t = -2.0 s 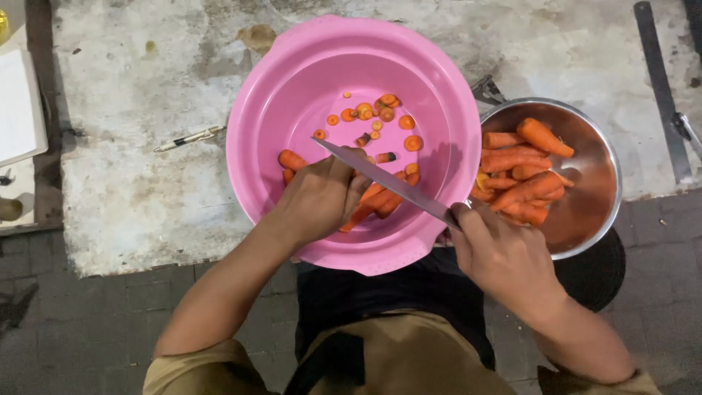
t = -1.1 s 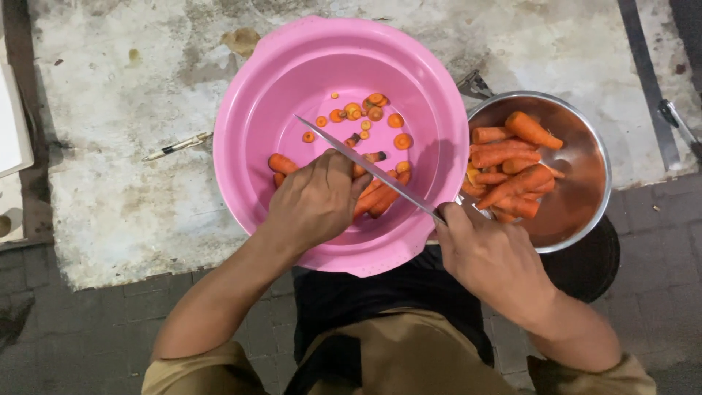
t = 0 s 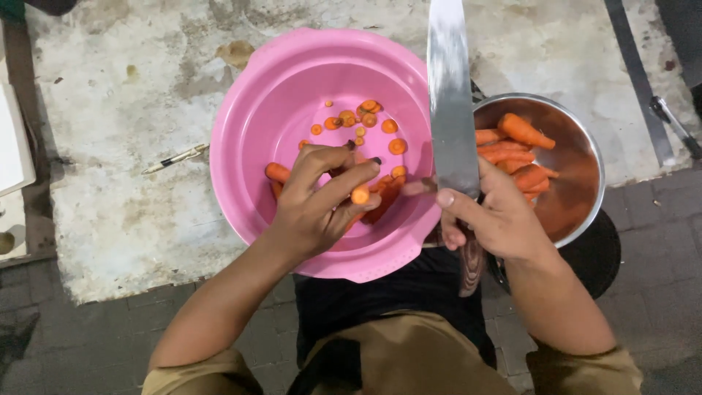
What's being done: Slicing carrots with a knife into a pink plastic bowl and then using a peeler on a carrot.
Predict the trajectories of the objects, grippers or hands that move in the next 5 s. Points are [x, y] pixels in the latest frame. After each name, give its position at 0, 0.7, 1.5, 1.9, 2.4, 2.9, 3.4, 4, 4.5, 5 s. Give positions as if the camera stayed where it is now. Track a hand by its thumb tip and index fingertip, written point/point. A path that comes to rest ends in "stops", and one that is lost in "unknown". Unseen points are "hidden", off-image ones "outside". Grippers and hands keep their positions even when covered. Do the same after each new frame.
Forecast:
large kitchen knife: [454, 137] [442, 128] [445, 123] [380, 184] [381, 188] [381, 199] [342, 162] [455, 119] outside outside
thick carrot with dark blemishes: [349, 184] [380, 199] [373, 199] [351, 181] [347, 181] [350, 182] [344, 182] [364, 205] [487, 152] [506, 142]
left hand: [376, 199]/[378, 166] [386, 218]/[379, 175] [390, 217]/[385, 182] [376, 197]/[345, 165] [371, 195]/[347, 165] [358, 192]/[346, 171] [364, 181]/[342, 178] [383, 210]/[363, 186] [547, 186]/[508, 181] [526, 133]/[499, 118]
right hand: [437, 192]/[431, 172] [413, 203]/[425, 170] [398, 205]/[418, 176] [431, 217]/[434, 204] [432, 218]/[440, 206] [443, 231]/[446, 225] [414, 200]/[422, 211] [480, 176]/[498, 173] [673, 225]/[674, 242] [664, 249]/[668, 262]

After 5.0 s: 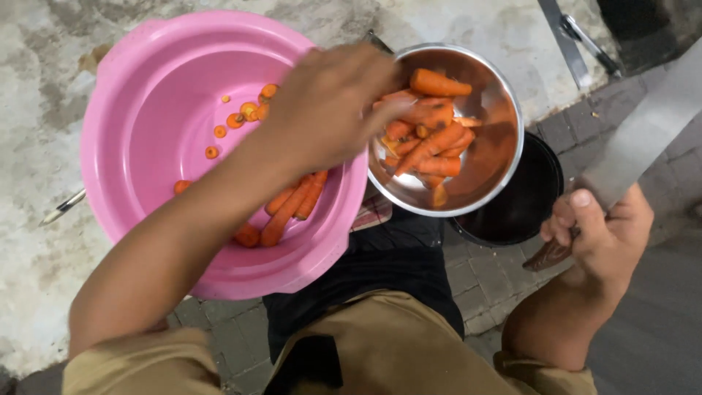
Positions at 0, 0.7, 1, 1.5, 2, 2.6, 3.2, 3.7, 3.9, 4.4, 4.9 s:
large kitchen knife: [636, 148] [476, 95] [404, 130] [318, 192] [311, 193] [311, 185] [328, 132] [361, 100] [333, 109] [296, 199] [293, 203]
long tapered carrot: [285, 213] [289, 198] [257, 195] [229, 206] [229, 205] [238, 202] [243, 210] [275, 201] [273, 210] [258, 201] [261, 195]
left hand: [410, 101]/[385, 85] [278, 220]/[276, 198] [256, 206]/[260, 183] [245, 202]/[243, 189] [247, 200]/[237, 183] [252, 195]/[240, 189] [263, 214]/[264, 195] [242, 232]/[232, 212] [287, 240]/[271, 187] [278, 217]/[264, 197] [281, 205]/[263, 210]
right hand: [578, 188]/[585, 198] [450, 172]/[456, 156] [417, 195]/[426, 179] [379, 214]/[382, 199] [370, 209]/[371, 203] [374, 211]/[372, 201] [363, 185]/[362, 171] [334, 176]/[345, 131] [308, 211]/[319, 148] [358, 214]/[357, 198] [357, 215]/[355, 206]

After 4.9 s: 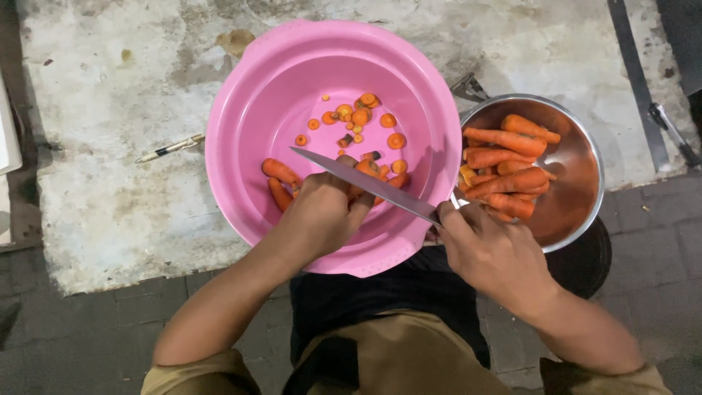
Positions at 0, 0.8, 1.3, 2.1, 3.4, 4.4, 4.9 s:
large kitchen knife: [389, 194] [365, 167] [368, 109] outside [485, 145] [385, 198] [381, 192]
long tapered carrot: [358, 181] [359, 181] [385, 192] [565, 134] [501, 154] stops
stout carrot with a dark spot: hidden hidden hidden hidden [367, 182] [349, 195] [356, 196]
left hand: [379, 193]/[360, 194] [367, 188]/[348, 199] [389, 189]/[375, 182] [561, 122]/[548, 108] [350, 214]/[361, 180] [364, 203]/[357, 200] [370, 198]/[360, 191]
right hand: [446, 221]/[448, 212] [440, 205]/[442, 210] [433, 172]/[433, 161] [657, 212]/[659, 228] [493, 207]/[505, 195] [431, 224]/[440, 219] [438, 224]/[438, 226]

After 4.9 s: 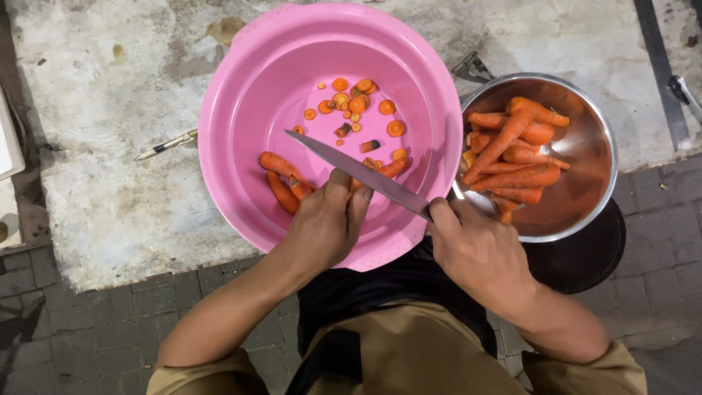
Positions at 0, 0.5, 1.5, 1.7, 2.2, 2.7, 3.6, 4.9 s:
large kitchen knife: [380, 183] [403, 141] [522, 150] [527, 141] [409, 155] [366, 195] [346, 171] outside
stout carrot with a dark spot: [353, 189] [363, 201] [436, 154] [437, 176] [348, 186] [339, 183] [338, 181] [572, 126]
left hand: [367, 191]/[358, 184] [385, 212]/[380, 187] [410, 166]/[390, 160] [417, 199]/[410, 161] [372, 193]/[360, 178] [358, 192]/[347, 183] [357, 186]/[344, 196] [607, 124]/[554, 130]
right hand: [440, 215]/[440, 217] [451, 189]/[458, 180] [510, 201]/[496, 181] [483, 192]/[491, 171] [440, 200]/[441, 188] [432, 217]/[428, 214] [426, 205]/[426, 215] [667, 216]/[653, 228]

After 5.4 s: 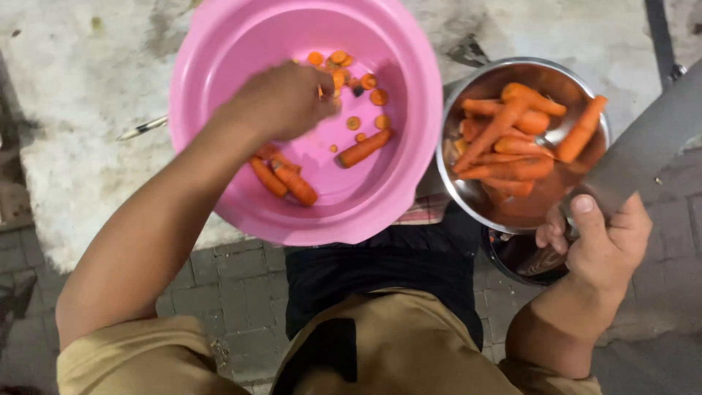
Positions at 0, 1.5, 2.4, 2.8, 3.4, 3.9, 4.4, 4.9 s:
large kitchen knife: [631, 159] [348, 171] [406, 115] [441, 101] [343, 157] [334, 158] [322, 146] [398, 89]
medium carrot with a dark stem end: [365, 148] [310, 174] [321, 155] [334, 154] [312, 155] [313, 151] [312, 147] [322, 164]
left hand: [339, 103]/[328, 106] [330, 172]/[311, 187] [353, 164]/[348, 138] [335, 167]/[320, 147] [344, 159]/[319, 168] [342, 155]/[319, 163] [333, 150]/[312, 166] [347, 151]/[332, 160]
right hand: [582, 194]/[588, 202] [413, 201]/[414, 195] [434, 179]/[450, 178] [433, 163]/[418, 155] [404, 192]/[400, 180] [402, 189]/[402, 189] [409, 189]/[401, 180] [430, 139]/[445, 146]

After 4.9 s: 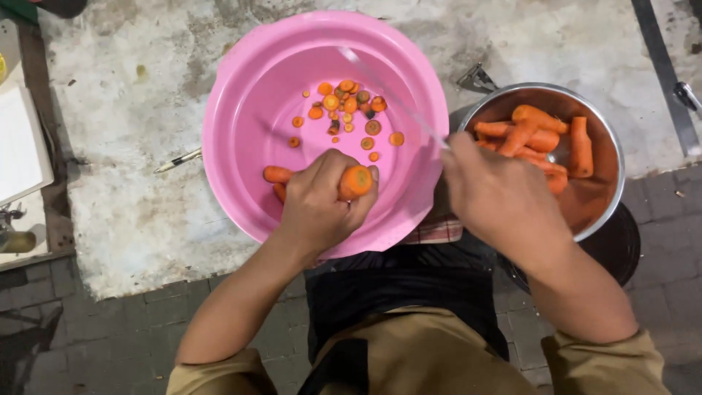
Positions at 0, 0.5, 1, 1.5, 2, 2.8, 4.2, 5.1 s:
large kitchen knife: [415, 116] [563, 154] outside [693, 204] [576, 181] [460, 159] [374, 187] [369, 190]
medium carrot with a dark stem end: [351, 183] [371, 179] [491, 152] hidden hidden hidden hidden hidden
short tapered carrot: hidden hidden hidden [353, 199] [307, 207] [318, 183] [328, 180] [330, 180]
left hand: [371, 172]/[357, 180] [399, 174]/[380, 176] [511, 140]/[487, 160] [485, 75]/[466, 80] [289, 217]/[301, 201] [318, 151]/[338, 128] [349, 180]/[329, 174] [352, 181]/[334, 181]
right hand: [446, 159]/[460, 165] [557, 214]/[564, 230] [657, 238]/[648, 243] [634, 246]/[629, 246] [543, 225]/[548, 228] [460, 217]/[448, 219] [414, 223]/[421, 214] [414, 228]/[425, 225]

